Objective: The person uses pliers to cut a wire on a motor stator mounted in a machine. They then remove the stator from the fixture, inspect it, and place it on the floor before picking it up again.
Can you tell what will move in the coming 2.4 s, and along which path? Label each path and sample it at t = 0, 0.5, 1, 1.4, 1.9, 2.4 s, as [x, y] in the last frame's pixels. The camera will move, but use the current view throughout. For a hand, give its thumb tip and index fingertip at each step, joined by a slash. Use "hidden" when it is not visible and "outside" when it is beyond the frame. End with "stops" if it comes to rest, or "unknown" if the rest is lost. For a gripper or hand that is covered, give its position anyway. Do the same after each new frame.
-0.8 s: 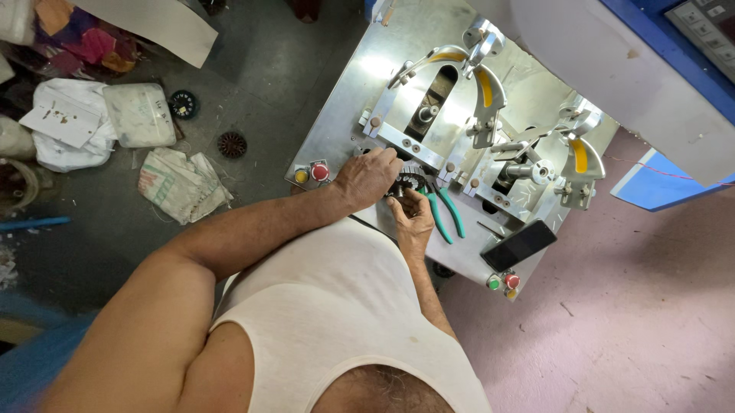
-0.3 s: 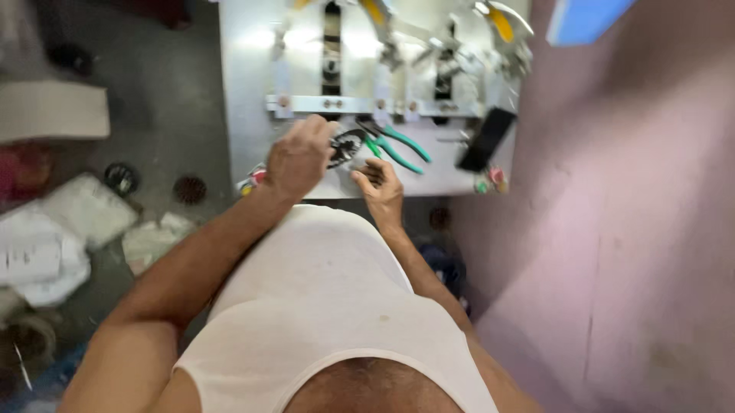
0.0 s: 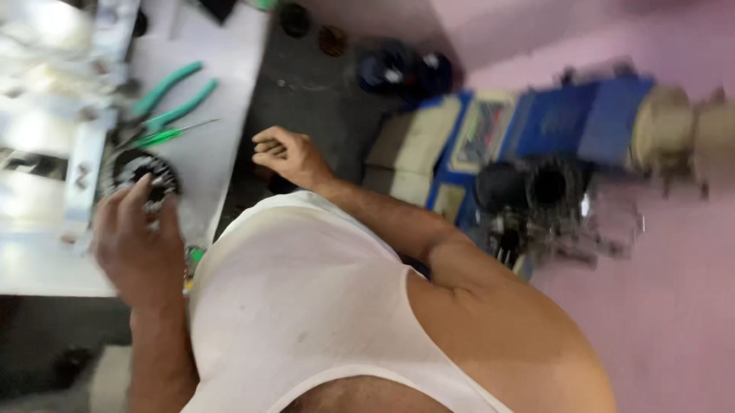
small thin metal piece: [282, 169] [353, 182] [347, 249] hidden hidden hidden
left hand: [169, 201]/[148, 184] [224, 210]/[215, 196] [278, 259]/[275, 244] [290, 226]/[273, 223] [306, 211]/[297, 215] [305, 188]/[297, 191]
right hand: [254, 158]/[256, 140] [341, 187]/[345, 178] [340, 253]/[343, 246] [354, 221]/[354, 219] [353, 163]/[353, 160] [338, 126]/[341, 128]

